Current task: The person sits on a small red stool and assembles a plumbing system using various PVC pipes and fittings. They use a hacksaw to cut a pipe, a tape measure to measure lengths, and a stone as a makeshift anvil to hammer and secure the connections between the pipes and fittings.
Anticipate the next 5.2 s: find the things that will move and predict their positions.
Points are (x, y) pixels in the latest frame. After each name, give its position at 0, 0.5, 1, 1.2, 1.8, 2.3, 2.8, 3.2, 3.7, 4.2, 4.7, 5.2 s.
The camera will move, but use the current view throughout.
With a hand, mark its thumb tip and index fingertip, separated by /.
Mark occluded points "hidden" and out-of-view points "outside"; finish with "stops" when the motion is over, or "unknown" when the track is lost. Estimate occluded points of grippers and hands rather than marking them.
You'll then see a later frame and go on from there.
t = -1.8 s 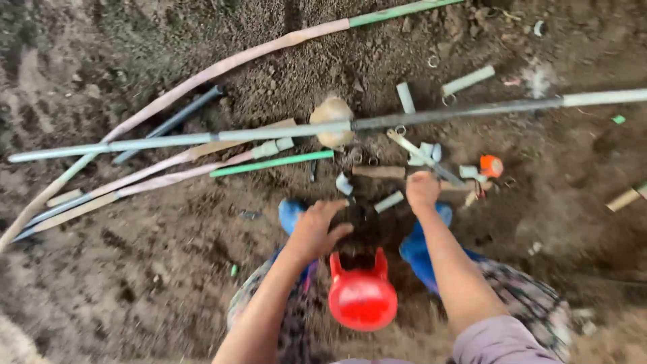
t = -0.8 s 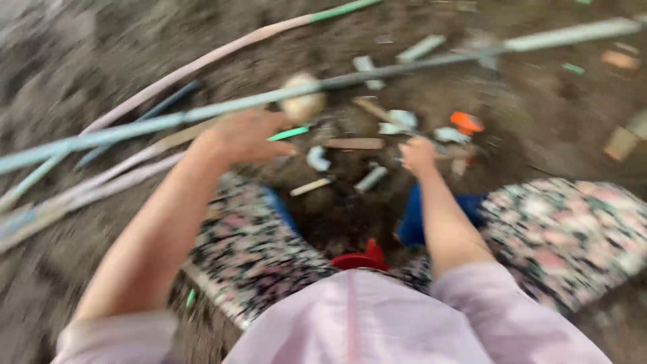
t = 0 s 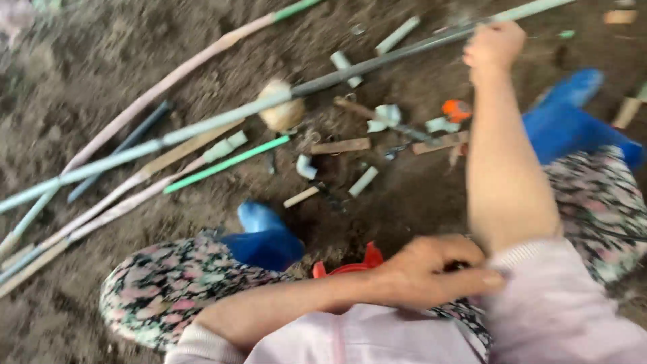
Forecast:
long pale blue-grey PVC pipe: (152, 146) (140, 154) (141, 161) (148, 163) (165, 196) (163, 196) (152, 202) (151, 207) (153, 207) (153, 203) (152, 205) (141, 167)
long dark grey pipe with white extension: (450, 36) (417, 55) (418, 63) (418, 67) (414, 70) (415, 70) (422, 70) (427, 70) (437, 63) (417, 63) (428, 58) (426, 50)
small hand saw with dark handle: (386, 120) (386, 120) (385, 116) (383, 110) (356, 108) (356, 95) stops
left hand: (485, 279)/(472, 277) (239, 131)/(227, 111) (254, 118)/(243, 106) (256, 119)/(244, 117) (263, 130)/(257, 125) (258, 138)/(252, 126) (285, 92)/(277, 111) (299, 103)/(293, 115) (299, 104)/(300, 101) (274, 125)/(270, 103) (288, 140)/(282, 129) (282, 131)/(282, 113)
right hand: (476, 37)/(473, 32) (407, 150)/(419, 139) (392, 161)/(400, 159) (380, 157)/(386, 158) (368, 141)/(376, 138) (318, 79)/(330, 98) (316, 92)/(320, 96) (322, 100)/(324, 102) (318, 96)/(315, 104) (320, 85)/(322, 96) stops

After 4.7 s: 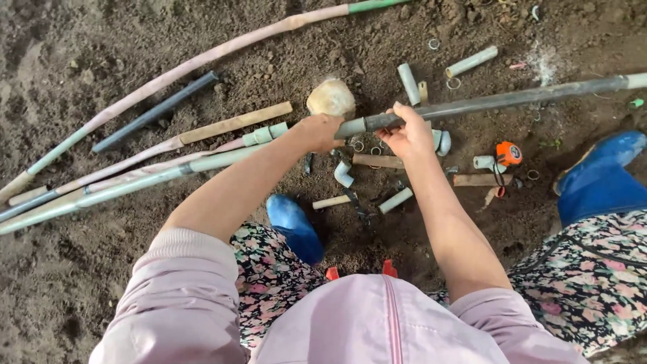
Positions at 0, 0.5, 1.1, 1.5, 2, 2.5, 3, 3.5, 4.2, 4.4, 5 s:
long pale blue-grey PVC pipe: (187, 168) (183, 127) (220, 133) (273, 109) (260, 116) (195, 135) stops
long dark grey pipe with white extension: (516, 98) (524, 89) outside outside outside (550, 88) (528, 104) (517, 75) stops
small hand saw with dark handle: (428, 126) (428, 126) (428, 126) (428, 126) (428, 126) (428, 126) (428, 126) (428, 126) (416, 145) (416, 155) (430, 160)
short grey pipe connector: hidden hidden (336, 103) (344, 98) (336, 99) (350, 82) stops
left hand: (345, 143)/(340, 129) (340, 132)/(344, 112) (314, 128)/(308, 105) (320, 121)/(315, 112) (310, 124)/(308, 106) (340, 125)/(343, 113) (335, 135)/(335, 124) (329, 133)/(328, 118) stops
right hand: (396, 103)/(398, 110) (397, 100)/(398, 107) (413, 104)/(424, 115) (428, 103)/(430, 103) (425, 106)/(430, 106) (423, 107)/(428, 113) (422, 121)/(427, 128) (436, 109)/(439, 111) (402, 173)/(413, 169) (405, 194)/(412, 193) (430, 190)/(437, 193)

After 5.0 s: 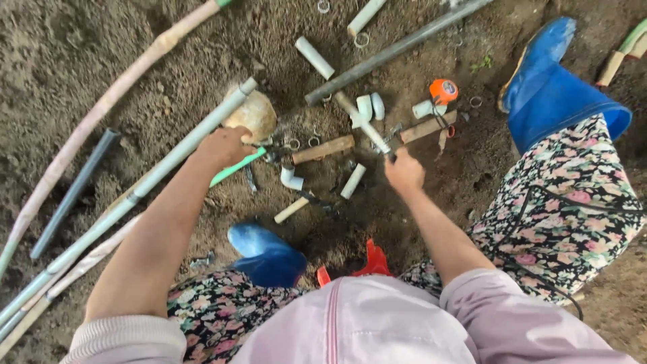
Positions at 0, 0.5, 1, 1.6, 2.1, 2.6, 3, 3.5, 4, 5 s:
long pale blue-grey PVC pipe: (131, 199) (131, 199) (131, 199) (131, 199) (131, 199) (131, 199) (131, 199) (131, 199) (131, 199) (136, 216)
small hand saw with dark handle: (372, 133) (444, 57) (508, 43) outside (560, 233) (566, 189) (589, 15) (324, 127) (300, 139) (241, 87)
orange tape measure: (443, 91) (436, 88) (461, 69) outside (501, 254) hidden hidden hidden hidden hidden
left hand: (255, 150)/(249, 137) (246, 158)/(241, 147) (243, 150)/(236, 137) (228, 147)/(221, 131) (207, 141)/(193, 114) (201, 146)/(188, 118) (189, 194)/(175, 171) (253, 259)/(239, 202) (230, 232)/(220, 177) (297, 255)/(288, 201)
right hand: (388, 160)/(396, 159) (426, 88)/(448, 85) (467, 67)/(482, 71) outside (513, 240)/(514, 242) outside (424, 43)/(432, 55) (349, 127)/(359, 137) (339, 152)/(338, 135) (264, 98)/(275, 101)

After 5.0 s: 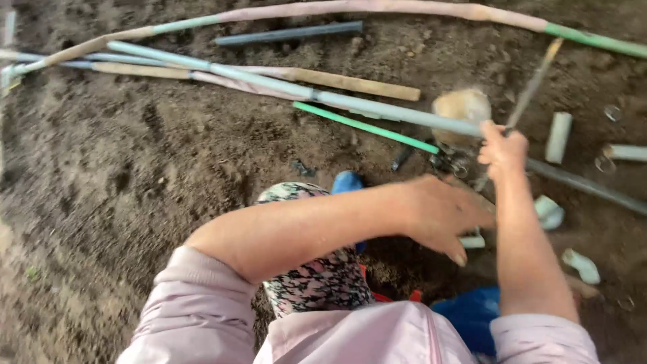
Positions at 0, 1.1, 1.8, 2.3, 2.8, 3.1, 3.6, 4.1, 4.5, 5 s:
long pale blue-grey PVC pipe: (298, 91) (357, 112) (300, 119) (320, 149) (343, 166) (339, 160) (341, 160) (332, 153) (338, 150) (362, 152)
small hand saw with dark handle: (521, 106) outside (552, 175) (528, 161) (514, 165) (513, 167) (503, 161) (499, 157) (507, 158) (517, 194)
short grey pipe connector: hidden (632, 218) (496, 196) (473, 182) (482, 193) (482, 193) (475, 188) (472, 188) (479, 186) hidden
left hand: (471, 265)/(500, 223) (387, 140)/(390, 125) (393, 148)/(404, 128) (437, 191)/(444, 162) (459, 199)/(463, 174) (456, 201)/(459, 178) (460, 199)/(462, 177) (453, 194)/(456, 177) (456, 190)/(458, 175) (459, 182)/(460, 160)
right hand: (487, 121)/(489, 132) (618, 208)/(618, 202) (504, 190)/(511, 191) (485, 184)/(484, 185) (469, 187)/(481, 181) (469, 189)/(479, 183) (463, 189)/(474, 179) (466, 186)/(473, 179) (477, 182)/(476, 181) (504, 223)/(513, 225)

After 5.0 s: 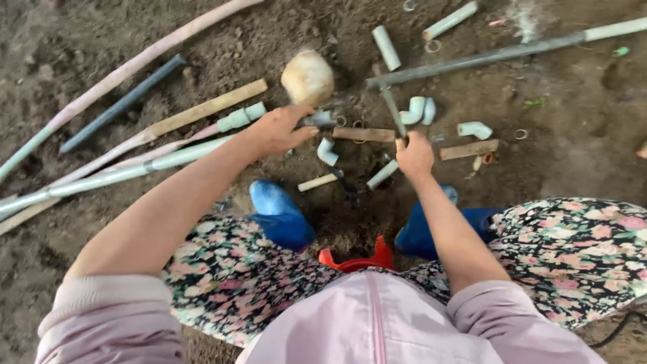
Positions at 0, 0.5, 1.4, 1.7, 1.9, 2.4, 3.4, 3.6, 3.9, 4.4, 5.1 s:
long pale blue-grey PVC pipe: (167, 161) (144, 164) (137, 187) (132, 173) (141, 167) (129, 153) (140, 137) (144, 138) (142, 138) (154, 130) (179, 130)
small hand saw with dark handle: (394, 111) (378, 125) (391, 136) stops
left hand: (317, 132)/(312, 115) (314, 132)/(310, 115) (270, 173)/(264, 169) (264, 168)/(258, 160) (268, 161)/(262, 144) (300, 125)/(297, 109) (307, 122)/(303, 109) (309, 119)/(305, 108) (308, 120)/(305, 113) (306, 122)/(305, 106) (302, 125)/(299, 118)
right hand: (398, 140)/(407, 137) (382, 146)/(399, 132) (313, 157)/(308, 140) (302, 154)/(307, 139) (303, 147)/(305, 135) (314, 123)/(312, 101) (313, 105)/(310, 92) (314, 108)/(316, 101) (309, 109)/(309, 99) (389, 80)/(391, 92) (409, 93)/(413, 105)

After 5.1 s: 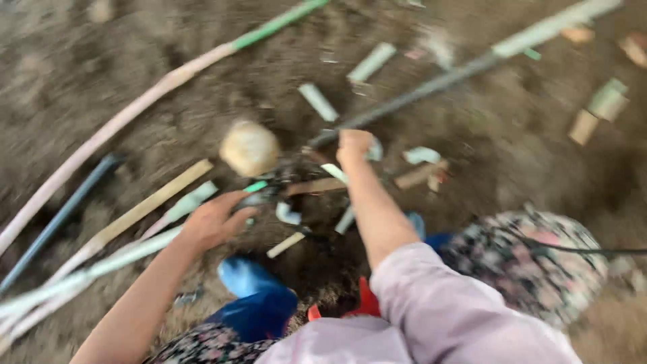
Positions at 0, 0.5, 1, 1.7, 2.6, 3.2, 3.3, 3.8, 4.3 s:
long pale blue-grey PVC pipe: (121, 259) (125, 260) (97, 265) (155, 291) (176, 291) (205, 326) (196, 326) (187, 311) (149, 294)
long dark grey pipe with white extension: (470, 68) (470, 68) (459, 72) (451, 143) (452, 155) (446, 160) (445, 162) (449, 157) (425, 151)
left hand: (253, 208)/(248, 196) (250, 209)/(245, 195) (253, 210)/(248, 197) (335, 223)/(325, 208) (351, 218)/(342, 205) (352, 231)/(338, 210) (340, 241)/(326, 217) (319, 236)/(312, 231) (306, 215)/(310, 212)
right hand: (353, 126)/(360, 135) (347, 129)/(353, 140) (348, 121)/(377, 131) (383, 156)/(381, 162) (386, 168)/(387, 175) (381, 176)/(386, 179) (380, 179)/(385, 181) (381, 174)/(384, 178) (380, 158)/(386, 159)

